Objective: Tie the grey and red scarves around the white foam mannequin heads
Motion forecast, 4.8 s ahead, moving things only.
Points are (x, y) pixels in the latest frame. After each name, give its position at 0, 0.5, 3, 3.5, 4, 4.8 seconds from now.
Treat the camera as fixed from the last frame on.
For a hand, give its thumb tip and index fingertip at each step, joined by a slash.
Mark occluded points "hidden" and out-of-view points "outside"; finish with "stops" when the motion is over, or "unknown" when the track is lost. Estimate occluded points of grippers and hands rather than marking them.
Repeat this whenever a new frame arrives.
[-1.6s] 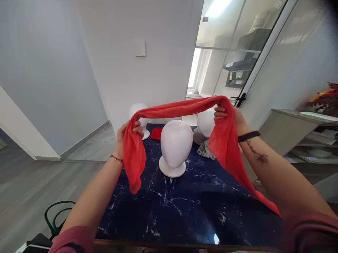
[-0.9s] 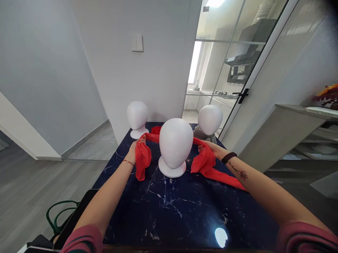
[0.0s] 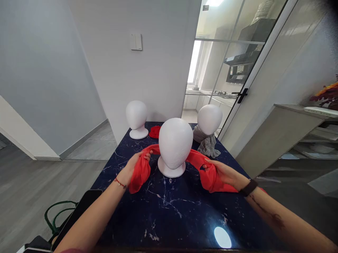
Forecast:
long coral-red scarf: (194, 159) (174, 185) (158, 185) (158, 169) (163, 166) (168, 168)
left hand: (148, 152)/(151, 149) (169, 173)/(169, 168) (180, 173)/(180, 170) (181, 174)/(181, 172) (180, 176)/(179, 172) (179, 175)/(177, 169)
right hand: (203, 162)/(202, 163) (172, 174)/(171, 175) (139, 162)/(131, 156) (137, 134)/(129, 134) (153, 121)/(157, 124) (171, 119)/(166, 117)

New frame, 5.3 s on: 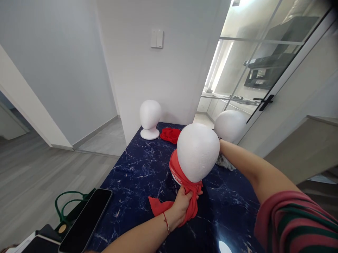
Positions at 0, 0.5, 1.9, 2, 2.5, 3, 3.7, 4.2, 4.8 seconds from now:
long coral-red scarf: (185, 183) (186, 183) (194, 194) (195, 196) (193, 189) (193, 186) stops

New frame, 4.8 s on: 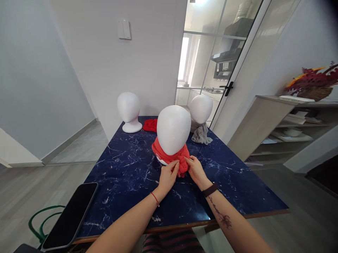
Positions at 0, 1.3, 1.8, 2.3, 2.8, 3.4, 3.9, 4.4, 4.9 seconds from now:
left hand: (179, 164)/(181, 162) (179, 165)/(182, 159) (177, 165)/(174, 161) (167, 166)/(164, 162) (165, 170)/(161, 158) (162, 166)/(163, 163) (170, 163)/(158, 146) unknown
right hand: (184, 157)/(190, 157) (190, 161)/(188, 157) (190, 158)/(187, 155) (191, 152)/(188, 151) (197, 144)/(194, 143) (187, 170)/(186, 168) (184, 152)/(186, 152) (180, 160)/(178, 158) (188, 161)/(188, 158)

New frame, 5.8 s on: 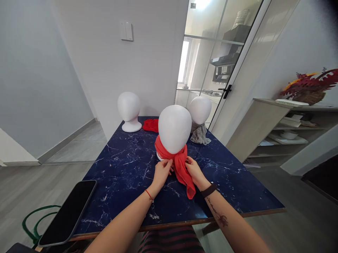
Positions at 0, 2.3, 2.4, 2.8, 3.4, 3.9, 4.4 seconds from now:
long coral-red scarf: (177, 160) (214, 154) stops
white foam mannequin head: (174, 131) (218, 128) stops
left hand: (172, 160)/(174, 165) (204, 149)/(204, 140) (204, 150)/(201, 138) (191, 161)/(187, 148) (172, 170)/(175, 157) (160, 159)/(160, 153) (160, 160)/(161, 156)
right hand: (183, 162)/(183, 157) (214, 154)/(219, 141) (216, 156)/(223, 142) (212, 157)/(232, 153) (203, 178)/(204, 164) (171, 153)/(170, 149) (178, 153)/(176, 150)

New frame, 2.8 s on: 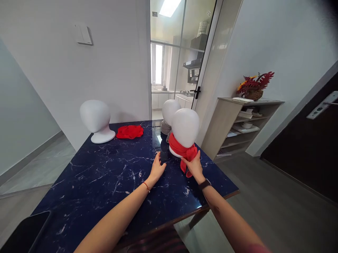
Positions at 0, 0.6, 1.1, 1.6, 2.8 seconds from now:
left hand: (164, 165)/(161, 152) (145, 178)/(147, 164) (132, 169)/(133, 163) (132, 170)/(134, 165) (132, 172)/(134, 167)
right hand: (183, 158)/(200, 151) (174, 180)/(174, 166) (145, 160)/(144, 157) (152, 159)/(151, 156) (173, 156)/(176, 154)

